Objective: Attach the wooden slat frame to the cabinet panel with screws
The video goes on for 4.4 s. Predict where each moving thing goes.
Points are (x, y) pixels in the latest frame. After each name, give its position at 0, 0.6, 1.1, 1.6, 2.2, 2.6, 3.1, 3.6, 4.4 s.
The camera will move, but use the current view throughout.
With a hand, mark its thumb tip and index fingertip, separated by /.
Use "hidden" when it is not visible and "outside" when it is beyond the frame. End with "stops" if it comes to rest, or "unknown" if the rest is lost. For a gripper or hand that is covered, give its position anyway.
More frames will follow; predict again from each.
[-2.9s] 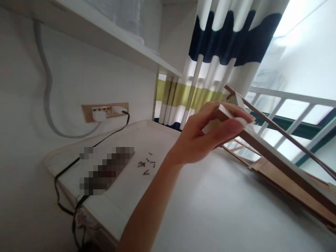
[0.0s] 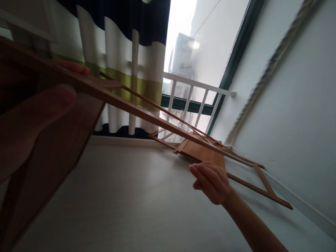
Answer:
right hand: (195, 181)/(192, 169) (216, 167)/(223, 174) (229, 168)/(230, 177) (221, 169)/(222, 179) (219, 169)/(221, 180) (221, 168)/(219, 180) (242, 167)/(249, 176) (241, 163)/(242, 160) (245, 164)/(246, 161)

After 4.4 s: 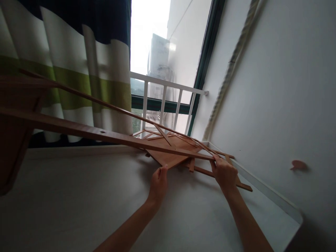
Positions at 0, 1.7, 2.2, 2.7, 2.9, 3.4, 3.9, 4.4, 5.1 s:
wooden slat frame with attached end panel: (113, 137) (111, 135) (114, 137) (84, 124) (89, 112) (59, 89) (74, 87) (77, 90) (110, 112)
wooden shelf panel: (169, 152) hidden hidden (29, 232) (19, 244) outside hidden (93, 230) (98, 212)
right hand: (213, 159)/(215, 156) (211, 163)/(213, 159) (213, 163)/(216, 159) (221, 145)/(227, 142) (226, 127)/(234, 122) (238, 108)/(263, 105) (255, 96)/(284, 96) (276, 95)/(300, 93) (275, 114)/(289, 113)

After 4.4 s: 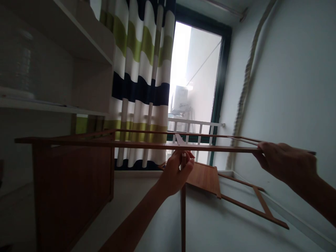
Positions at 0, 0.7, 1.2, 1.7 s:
wooden slat frame with attached end panel: (173, 146) (182, 154) (182, 156) (181, 152)
left hand: (192, 160)/(193, 163) (195, 157)/(196, 159) (195, 158)/(197, 155) (194, 159)/(194, 160)
right hand: (254, 149)/(266, 148) (261, 156)/(269, 155) (259, 160)/(268, 156) (251, 155)/(260, 150)

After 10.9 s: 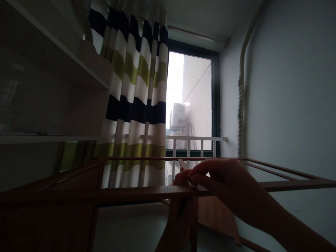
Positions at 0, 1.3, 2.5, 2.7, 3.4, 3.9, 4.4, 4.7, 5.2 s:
wooden shelf panel: (192, 235) outside outside outside outside outside outside outside outside
small metal screw: (192, 184) (195, 186) stops
metal hex key: hidden hidden hidden hidden (205, 176) (198, 179) (195, 177) stops
left hand: (193, 196)/(188, 172) (200, 202)/(202, 194) (202, 198)/(197, 185) (202, 195)/(199, 183) (201, 194)/(201, 186) stops
right hand: (194, 178)/(187, 184) (197, 186)/(195, 186) (201, 186)/(201, 190) (200, 184)/(201, 189) (208, 171)/(197, 171) (200, 180)/(188, 170) (195, 181)/(188, 170) (195, 181)/(188, 171) (193, 182)/(190, 177)

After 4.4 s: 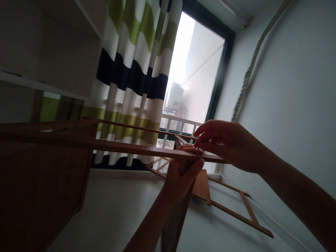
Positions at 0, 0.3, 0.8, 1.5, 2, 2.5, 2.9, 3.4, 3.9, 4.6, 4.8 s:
wooden shelf panel: (175, 213) (176, 214) (174, 218) (173, 218) (172, 220) (172, 219) (171, 218) (172, 219) (172, 220) stops
metal hex key: (202, 144) (202, 144) (199, 144) (200, 144) (201, 144) (205, 144) (193, 143) (194, 143) (197, 143) (203, 148) (198, 145)
right hand: (202, 146)/(196, 138) (201, 147)/(195, 139) (199, 148)/(195, 145) (202, 148)/(199, 146) (213, 145)/(200, 143) (206, 149)/(194, 144) (185, 145)/(185, 144) (195, 135)/(193, 144) (200, 147)/(196, 142) (202, 148)/(193, 145) (191, 145)/(193, 145)

